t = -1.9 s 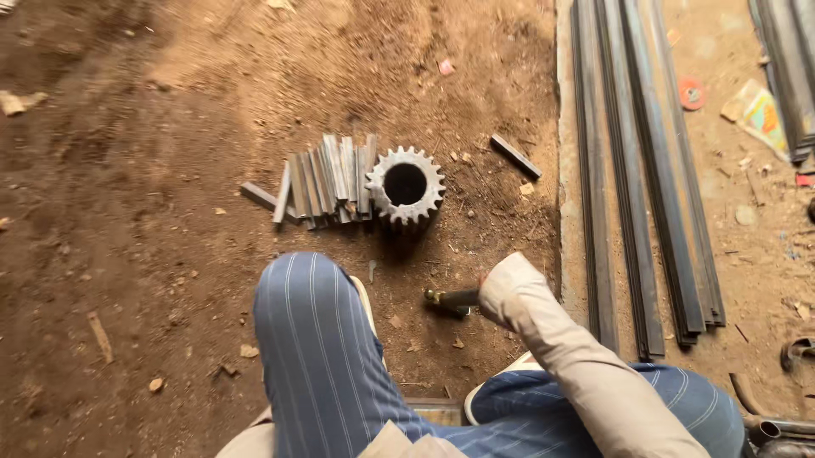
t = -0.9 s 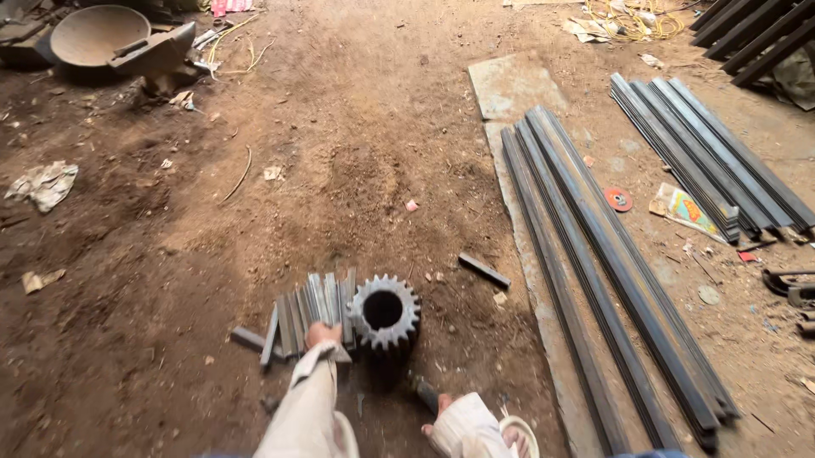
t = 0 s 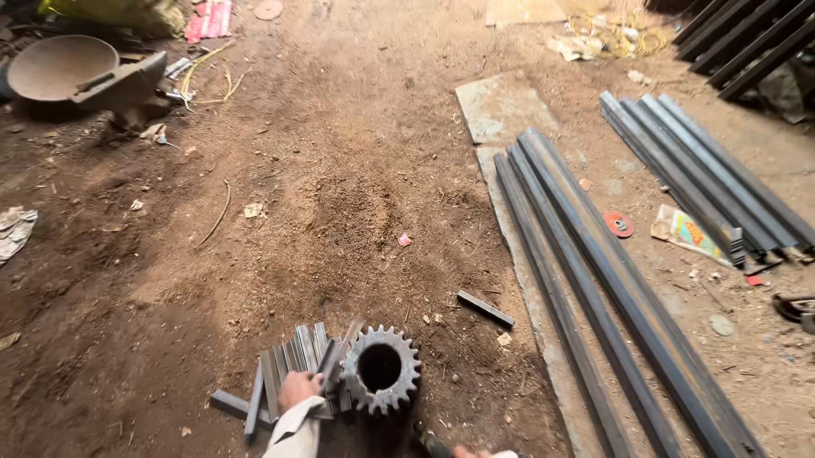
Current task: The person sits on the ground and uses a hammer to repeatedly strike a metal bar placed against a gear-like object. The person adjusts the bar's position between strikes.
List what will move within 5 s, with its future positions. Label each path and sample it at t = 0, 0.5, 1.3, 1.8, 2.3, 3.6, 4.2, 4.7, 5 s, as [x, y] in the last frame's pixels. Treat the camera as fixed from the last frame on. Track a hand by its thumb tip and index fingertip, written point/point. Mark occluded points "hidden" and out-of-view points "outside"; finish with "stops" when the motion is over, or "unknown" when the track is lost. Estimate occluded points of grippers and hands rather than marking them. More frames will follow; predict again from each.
ball-peen hammer: [434, 445] outside [437, 413] [421, 401] [411, 398] [412, 399] [444, 382] [432, 401] [432, 399]
short steel angle bar: [331, 365] [333, 379] [386, 395] [390, 401] [391, 394] [389, 391] [392, 395] [391, 399] [390, 351]
left hand: [322, 371]/[314, 374] [348, 370]/[339, 373] [393, 413]/[381, 421] [397, 414]/[390, 422] [398, 412]/[390, 420] [397, 417]/[384, 421] [398, 417]/[384, 421] [399, 426]/[377, 419] [392, 370]/[394, 369]
right hand: outside/[451, 434] outside outside [414, 447]/[425, 446] [412, 455]/[428, 451] [418, 454]/[432, 451] [413, 452]/[427, 447] [433, 449]/[448, 457] [433, 446]/[447, 455]

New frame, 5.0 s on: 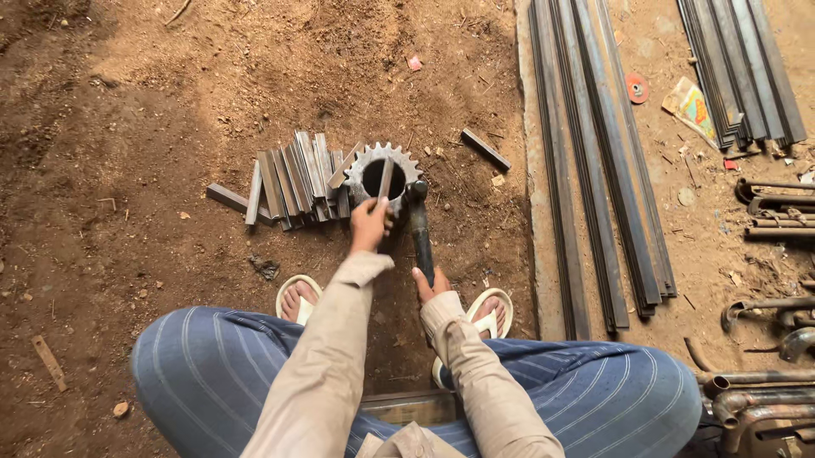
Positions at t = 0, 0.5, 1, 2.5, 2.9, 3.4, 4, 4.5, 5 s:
ball-peen hammer: [420, 233] [426, 232] [424, 234] [417, 206] [452, 166] [431, 199] [413, 211] [422, 211] [421, 219]
short steel angle bar: [385, 186] [389, 182] [389, 180] [377, 176] [377, 177] [378, 175] [370, 162] [358, 139] [376, 169]
left hand: [385, 203]/[386, 203] [390, 187]/[395, 187] [384, 174]/[394, 179] [382, 213]/[376, 210] [382, 213]/[377, 214] [377, 213]/[373, 208] [378, 177]/[382, 170] [365, 148]/[373, 147] [379, 181]/[381, 191]
right hand: [416, 269]/[425, 279] [419, 267]/[420, 276] [418, 269]/[422, 279] [406, 252]/[418, 260] [424, 225]/[433, 227] [424, 239]/[437, 239] [407, 243]/[418, 254] [417, 247]/[415, 261] [415, 253]/[415, 268]

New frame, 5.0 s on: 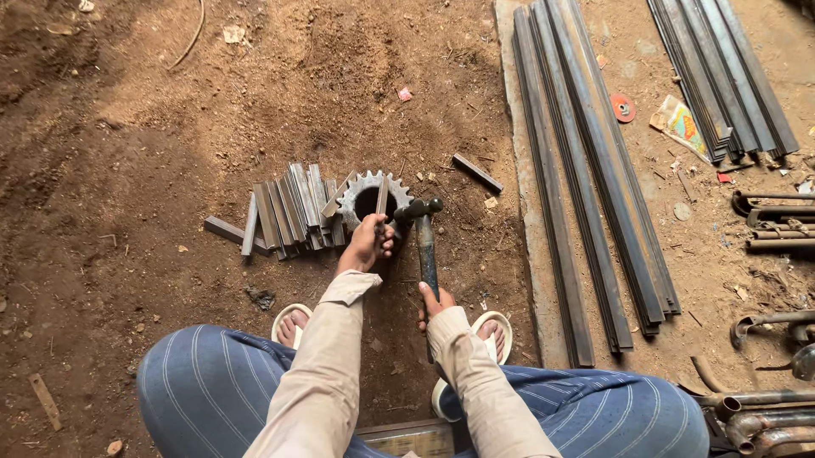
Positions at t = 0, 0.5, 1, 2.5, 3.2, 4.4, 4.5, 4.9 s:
short steel angle bar: [381, 205] [391, 193] [390, 191] [386, 200] [390, 196] [389, 256] [400, 261] [409, 265]
left hand: [384, 216]/[387, 225] [389, 193]/[399, 199] [388, 187]/[400, 194] [362, 221]/[358, 220] [386, 216]/[377, 216] [385, 286]/[370, 276] [395, 289]/[377, 278] [412, 287]/[397, 280]

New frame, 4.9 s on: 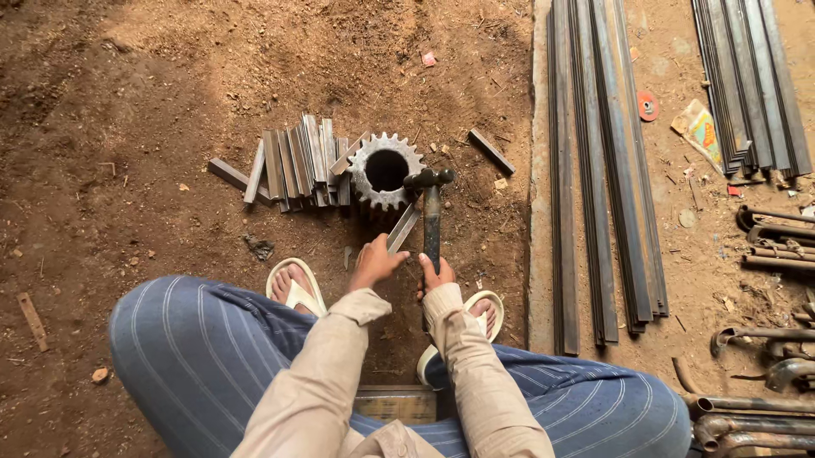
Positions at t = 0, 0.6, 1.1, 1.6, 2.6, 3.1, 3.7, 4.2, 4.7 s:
ball-peen hammer: [432, 224] [427, 221] [420, 200] [446, 177] [422, 208] [416, 213] [430, 217] stops
short steel angle bar: [401, 230] [386, 216] [384, 212] [386, 212] [385, 215] [387, 219] [383, 216] [394, 175] [394, 155]
left hand: [401, 252]/[386, 244] [390, 235]/[376, 238] [384, 237]/[377, 239] [385, 237]/[377, 240] [384, 240]/[374, 242] [386, 240]/[376, 244] [386, 239]/[373, 241] [397, 182]/[396, 185] [386, 158]/[401, 162]
right hand: [422, 255]/[423, 264] [416, 255]/[421, 263] [416, 245]/[424, 248] [419, 236]/[424, 238] [416, 255]/[415, 263] [413, 256]/[417, 266] [421, 256]/[426, 263] [415, 261]/[420, 270] [417, 258]/[418, 265]

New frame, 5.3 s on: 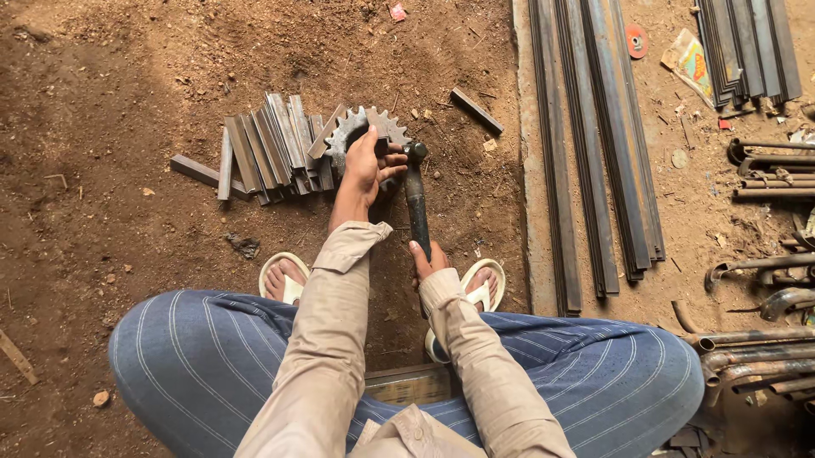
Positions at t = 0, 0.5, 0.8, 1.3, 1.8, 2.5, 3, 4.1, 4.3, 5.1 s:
ball-peen hammer: [416, 204] [414, 206] [417, 207] [458, 177] [426, 186] [411, 196] [412, 203] [417, 202] stops
short steel angle bar: [376, 135] [369, 147] [372, 150] [372, 148] [368, 147] [346, 73] [361, 154] [369, 142] [367, 131] [359, 138]
left hand: [371, 127]/[389, 137] [367, 178]/[356, 168] [370, 188]/[361, 174] [370, 187]/[363, 174] [366, 185]/[360, 174] [311, 123]/[341, 109] [374, 169]/[376, 181] [366, 140]/[377, 151] [371, 149]/[381, 151] [368, 174]/[357, 172]
right hand: [413, 245]/[417, 254] [412, 246]/[415, 256] [411, 247]/[418, 255] [421, 225]/[428, 224] [421, 234]/[433, 233] [407, 241]/[418, 241] [407, 246]/[419, 246] [412, 248]/[422, 251] stops

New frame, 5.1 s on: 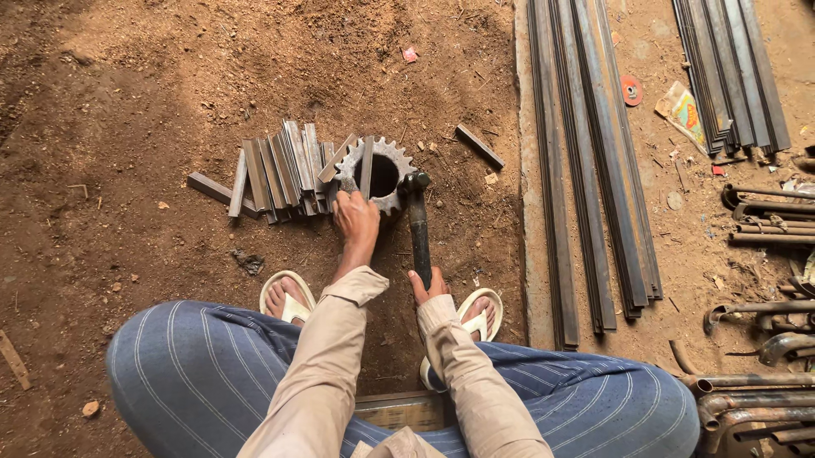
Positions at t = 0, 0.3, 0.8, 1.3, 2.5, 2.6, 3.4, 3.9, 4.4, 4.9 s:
ball-peen hammer: [419, 229] [418, 228] [411, 166] [433, 210] [431, 225] [432, 223] [451, 187] [430, 221] [422, 224] [425, 228]
short steel angle bar: [367, 168] [370, 170] [371, 171] [370, 177] [379, 164] [373, 160] [375, 173] [382, 175] [379, 155] [371, 162]
left hand: [372, 202]/[362, 200] [376, 203]/[365, 202] [375, 204]/[368, 205] [371, 210]/[355, 205] [380, 172]/[382, 173] [377, 192]/[375, 188] [379, 213]/[374, 208] [379, 208]/[376, 204] [379, 157]/[379, 159] [383, 178]/[368, 174]
right hand: [412, 274]/[422, 277] [415, 270]/[425, 272] [409, 227]/[421, 219] [424, 259]/[431, 263] [427, 263]/[423, 268] [426, 263]/[423, 268] [410, 247]/[424, 240] [423, 269]/[437, 270] [416, 271]/[429, 273] [419, 273]/[427, 289]

